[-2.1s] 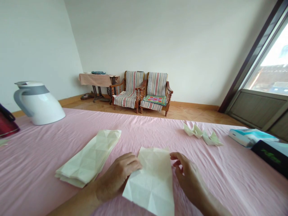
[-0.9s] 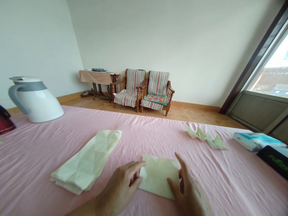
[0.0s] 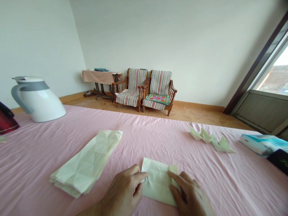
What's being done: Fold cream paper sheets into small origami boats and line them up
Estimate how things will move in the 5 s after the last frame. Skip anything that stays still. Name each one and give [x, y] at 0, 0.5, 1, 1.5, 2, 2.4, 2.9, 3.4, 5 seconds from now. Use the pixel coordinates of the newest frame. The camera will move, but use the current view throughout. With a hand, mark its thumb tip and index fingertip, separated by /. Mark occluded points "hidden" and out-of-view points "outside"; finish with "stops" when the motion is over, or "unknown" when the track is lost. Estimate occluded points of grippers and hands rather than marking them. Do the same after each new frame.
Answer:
cream paper sheet: [159, 181] [160, 180] [162, 181] [161, 175] [160, 181] [160, 179] [160, 176] [161, 180] [161, 194]
left hand: [137, 185]/[146, 189] [146, 181]/[159, 176] [143, 183]/[161, 177] [149, 185]/[157, 180] [156, 206]/[155, 187] [153, 203]/[154, 204] [156, 207]/[152, 211] [150, 203]/[144, 214] [149, 195]/[154, 193]
right hand: [171, 184]/[167, 174] [171, 184]/[166, 174] [176, 184]/[173, 174] [161, 202]/[154, 184] [179, 202]/[172, 185] [189, 203]/[170, 183] [164, 209]/[156, 195] [176, 206]/[169, 197] [177, 206]/[165, 200]

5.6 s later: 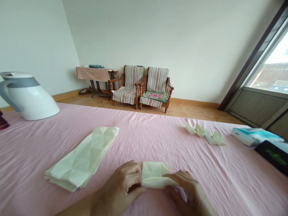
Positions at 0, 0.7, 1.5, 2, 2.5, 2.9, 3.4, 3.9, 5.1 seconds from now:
left hand: [144, 186]/[142, 194] [144, 178]/[151, 180] [142, 181]/[145, 189] [143, 181]/[144, 189] [143, 181]/[149, 186] [142, 182]/[148, 183] [144, 181]/[148, 183] [139, 173]/[148, 178] [146, 188]/[146, 182]
right hand: [166, 185]/[161, 182] [164, 174]/[164, 158] [163, 174]/[162, 166] [164, 173]/[165, 162] [163, 173]/[164, 166] [163, 173]/[164, 166] [167, 172]/[166, 166] [147, 208]/[145, 182] [165, 200]/[170, 185]

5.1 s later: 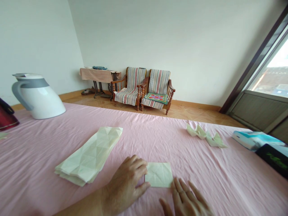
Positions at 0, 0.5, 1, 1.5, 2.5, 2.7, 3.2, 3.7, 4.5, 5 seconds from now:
cream paper sheet: [159, 175] [159, 169] [158, 174] [158, 174] [159, 172] [158, 172] [159, 172] [161, 171] [160, 169] [159, 168]
left hand: [149, 186]/[149, 180] [148, 183]/[151, 179] [147, 185]/[149, 179] [144, 180]/[152, 161] [151, 184]/[154, 190] [152, 185]/[153, 191] [155, 193]/[159, 197] [154, 193]/[160, 197] [152, 192]/[162, 193] [153, 193]/[164, 195]
right hand: [167, 197]/[172, 183] [146, 209]/[148, 173] [163, 180]/[168, 157] [165, 178]/[168, 157] [172, 176]/[166, 182] [169, 178]/[161, 178] [168, 184]/[167, 188] [174, 172]/[170, 168] [171, 176]/[169, 179] [170, 169]/[172, 176]

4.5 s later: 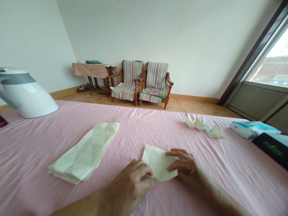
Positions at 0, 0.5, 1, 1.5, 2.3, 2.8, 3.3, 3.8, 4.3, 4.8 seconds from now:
left hand: [150, 186]/[160, 186] [152, 187]/[162, 189] [152, 189]/[164, 189] [151, 189]/[164, 189] [152, 193]/[167, 184] [155, 188]/[169, 184] [152, 189]/[170, 184] [147, 189]/[165, 185] [152, 187]/[159, 191] [149, 190]/[165, 185]
right hand: [169, 169]/[168, 172] [168, 163]/[170, 168] [168, 162]/[170, 166] [169, 162]/[168, 164] [168, 161]/[170, 166] [169, 162]/[171, 167] [170, 163]/[170, 167] [173, 161]/[174, 164] [159, 191]/[154, 170] [169, 180]/[168, 162]

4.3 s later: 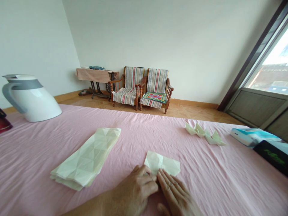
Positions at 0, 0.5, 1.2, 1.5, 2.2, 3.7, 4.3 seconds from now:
cream paper sheet: [162, 165] [162, 168] [162, 167] [163, 167] [162, 173] stops
left hand: [154, 195]/[161, 199] [151, 198]/[167, 193] [145, 187]/[160, 179] [152, 183]/[158, 182] [157, 191]/[157, 194] [160, 187]/[151, 184] [160, 187]/[151, 183]
right hand: [161, 199]/[156, 177] [171, 188]/[170, 169] [165, 201]/[160, 174] [169, 199]/[163, 178] [176, 201]/[163, 192] [180, 203]/[169, 200] outside/[163, 197]

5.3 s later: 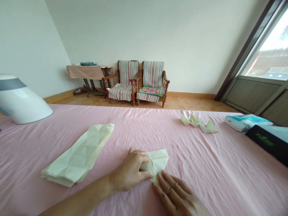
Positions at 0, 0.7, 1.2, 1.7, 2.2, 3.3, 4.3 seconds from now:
left hand: [152, 174]/[144, 175] [147, 165]/[143, 168] [148, 166]/[143, 168] [147, 165]/[144, 166] [147, 165]/[146, 163] [149, 189]/[161, 172] [150, 186]/[159, 173]
right hand: [165, 199]/[154, 186] [165, 197]/[155, 185] [165, 196]/[155, 185] [166, 196]/[155, 185] [165, 197]/[155, 185] [164, 198]/[155, 185] [163, 193]/[151, 183]

